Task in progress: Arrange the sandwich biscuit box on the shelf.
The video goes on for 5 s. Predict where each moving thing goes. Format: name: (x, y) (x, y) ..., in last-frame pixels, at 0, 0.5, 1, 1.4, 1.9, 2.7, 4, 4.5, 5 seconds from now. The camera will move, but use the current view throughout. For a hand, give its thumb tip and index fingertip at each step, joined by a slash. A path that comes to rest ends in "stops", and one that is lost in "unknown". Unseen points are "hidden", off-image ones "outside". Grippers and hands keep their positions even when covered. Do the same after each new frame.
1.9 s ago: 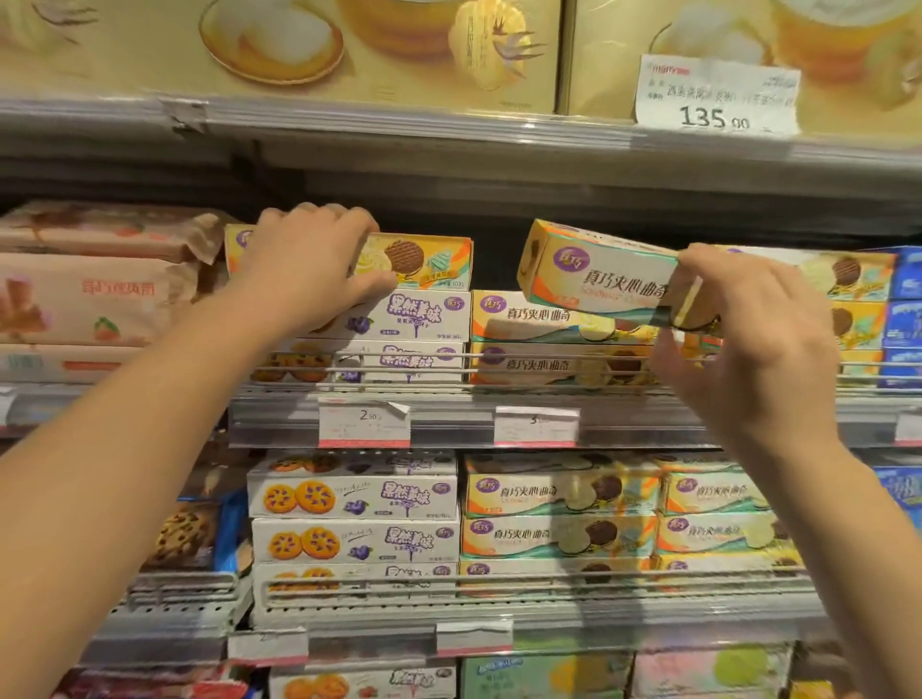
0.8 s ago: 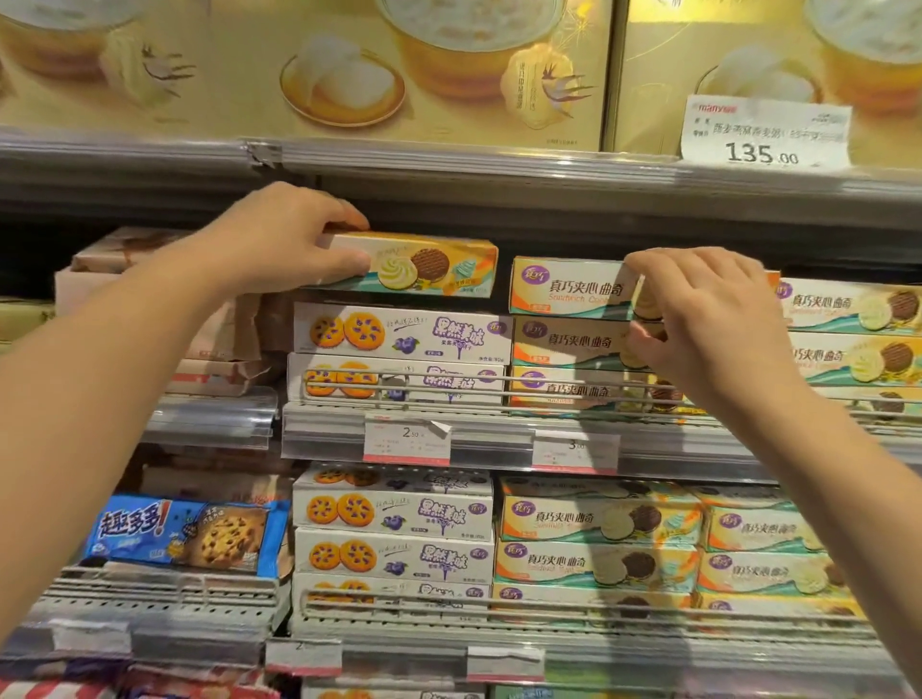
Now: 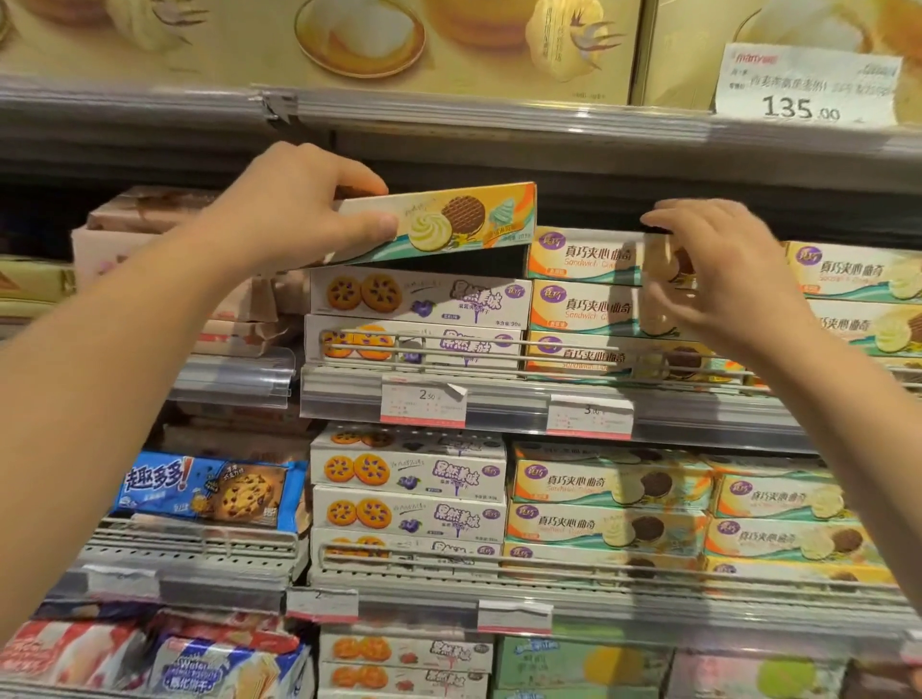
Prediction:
yellow sandwich biscuit box: (411, 225) (405, 232) (502, 299) (588, 350) (725, 386) (879, 442) (761, 183) (663, 195) (652, 195)
left hand: (405, 213)/(395, 186) (421, 218)/(373, 160) (531, 277)/(493, 232) (614, 332)/(571, 286) (493, 304)/(463, 277) (626, 323)/(619, 250) (581, 236)/(552, 202) (554, 244)/(539, 214) (561, 241)/(546, 211)
right hand: (647, 283)/(648, 220) (645, 291)/(646, 246) (606, 326)/(629, 228) (652, 367)/(655, 301) (787, 417)/(797, 357) outside (820, 247)/(851, 164) (716, 248)/(722, 178) (683, 229)/(691, 167)

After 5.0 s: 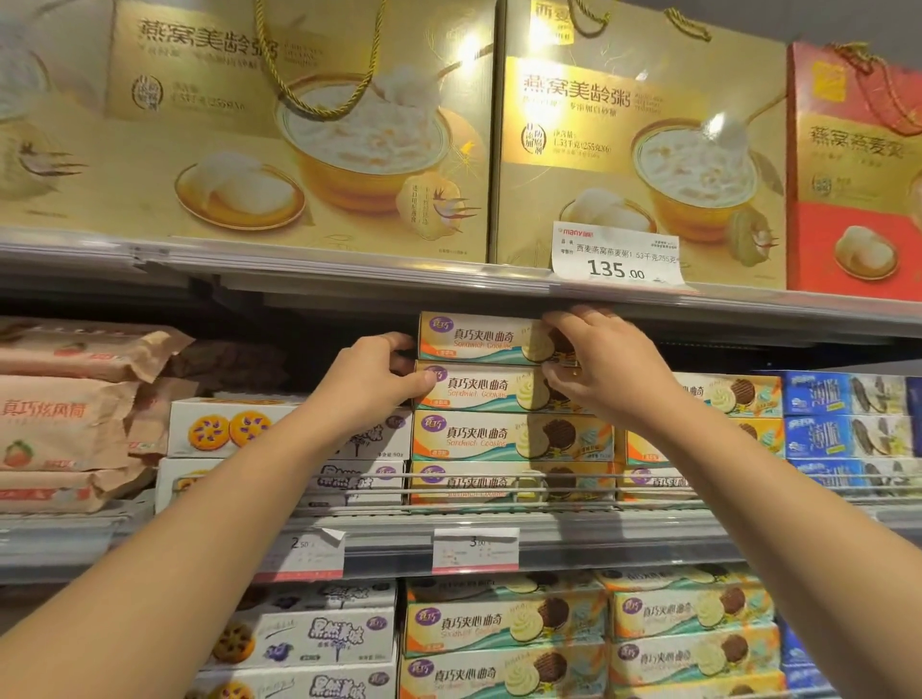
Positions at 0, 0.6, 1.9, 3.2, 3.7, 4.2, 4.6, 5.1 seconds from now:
left hand: (438, 373)/(426, 343) (438, 373)/(424, 341) (398, 411)/(390, 351) outside outside outside outside outside
right hand: (542, 362)/(543, 310) (534, 368)/(539, 311) (589, 482)/(588, 417) outside outside outside outside outside

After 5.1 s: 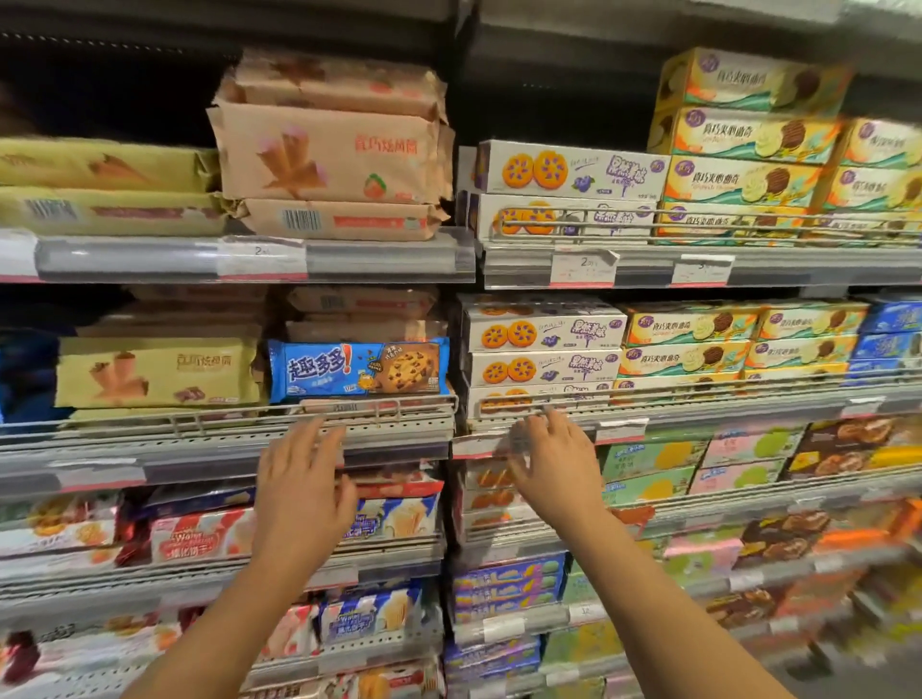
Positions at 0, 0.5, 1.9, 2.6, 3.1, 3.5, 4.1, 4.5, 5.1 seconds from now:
blue chocolate chip cookie pack: (359, 369) (345, 370) (403, 361) (285, 275) (243, 278) (221, 306) (33, 241) outside outside
left hand: (344, 481)/(335, 437) (302, 489)/(302, 447) (292, 406)/(301, 397) (112, 149)/(92, 77) (110, 180)/(109, 144) outside outside outside outside
right hand: (511, 456)/(526, 417) (393, 395)/(403, 340) (463, 355)/(461, 326) (342, 285)/(335, 256) (299, 285)/(290, 263) (274, 309)/(261, 284) (102, 253)/(86, 225) (18, 152)/(21, 122) outside

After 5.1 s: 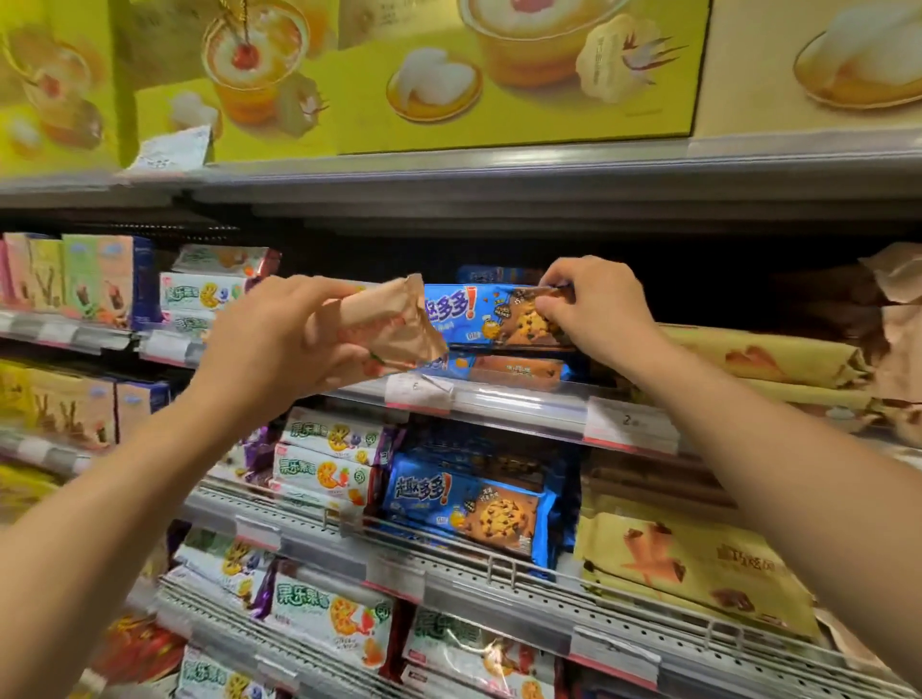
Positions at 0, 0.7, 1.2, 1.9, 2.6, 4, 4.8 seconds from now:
pink strawberry cone biscuit pack: (360, 329) (406, 409) (672, 536) outside outside outside outside
left hand: (357, 360)/(345, 297) (438, 436)/(430, 377) (774, 587)/(739, 504) outside outside outside/(843, 675) (644, 697)/(617, 608)
right hand: (532, 296)/(538, 285) (560, 300)/(568, 276) (806, 571)/(834, 537) outside outside outside outside/(855, 663)

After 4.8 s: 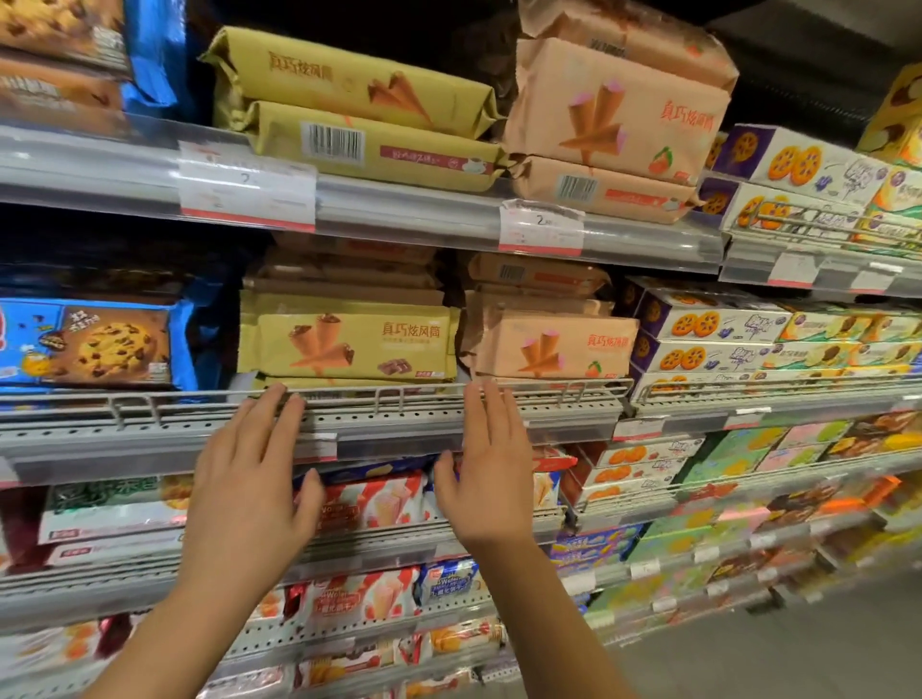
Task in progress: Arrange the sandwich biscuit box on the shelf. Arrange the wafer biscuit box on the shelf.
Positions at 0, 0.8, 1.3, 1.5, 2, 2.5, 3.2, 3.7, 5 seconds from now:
blue wafer biscuit pack: (372, 470) (372, 470) (372, 470) (362, 472) (355, 480) (352, 568) (391, 527) (392, 528) (189, 617)
red wafer biscuit pack: (547, 460) (547, 460) (547, 460) (547, 460) (547, 460) (547, 460) (514, 461) (515, 459) (384, 481)
left hand: (311, 472)/(290, 406) (181, 496)/(157, 418) (167, 527)/(154, 434) (162, 532)/(155, 434) (158, 539)/(159, 441) (316, 596)/(315, 592) (373, 549)/(361, 543) (374, 541)/(358, 533) (116, 628)/(138, 625)
right hand: (449, 446)/(476, 386) (373, 459)/(383, 392) (333, 493)/(325, 513) (312, 479)/(289, 502) (310, 487)/(294, 513) (301, 636)/(289, 686) (523, 454)/(524, 479) (509, 461)/(494, 469) (388, 486)/(372, 507)

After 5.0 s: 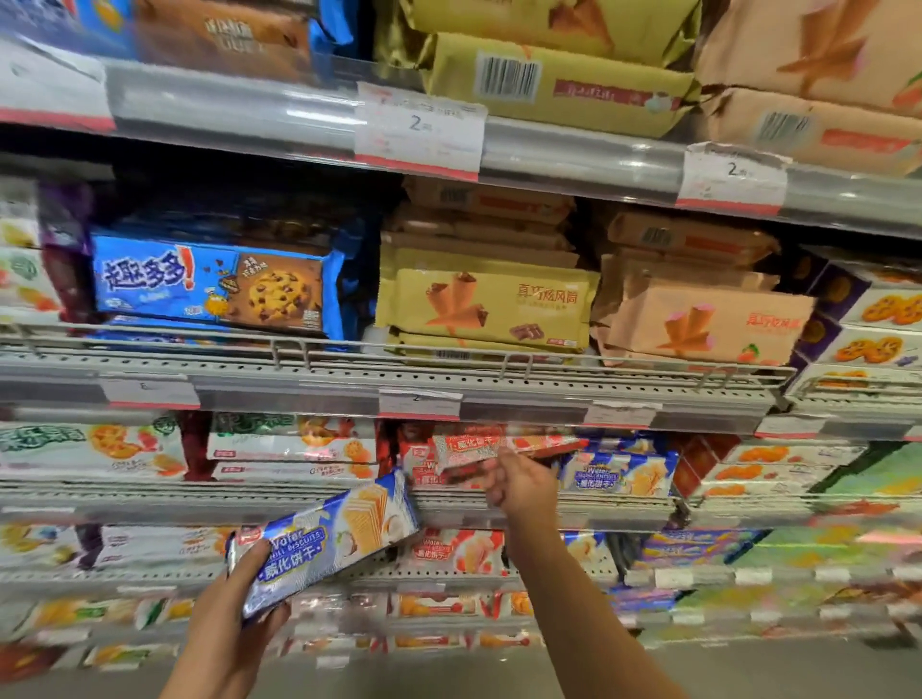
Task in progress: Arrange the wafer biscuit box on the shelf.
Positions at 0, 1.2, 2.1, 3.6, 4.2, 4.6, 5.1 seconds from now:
blue wafer biscuit pack: (324, 543) (504, 485) (611, 453) (633, 443) stops
red wafer biscuit pack: (507, 448) (460, 434) stops
left hand: (269, 541)/(285, 542) (480, 482)/(480, 501) (567, 456)/(581, 375) (546, 411)/(562, 365) (258, 433)/(219, 367) (223, 447)/(218, 374) (47, 428)/(52, 360)
right hand: (500, 452)/(484, 471) (558, 493)/(539, 502) (647, 446)/(653, 462) (567, 444)/(569, 377) (534, 425)/(561, 372) (329, 441)/(346, 370) (312, 453)/(320, 380)

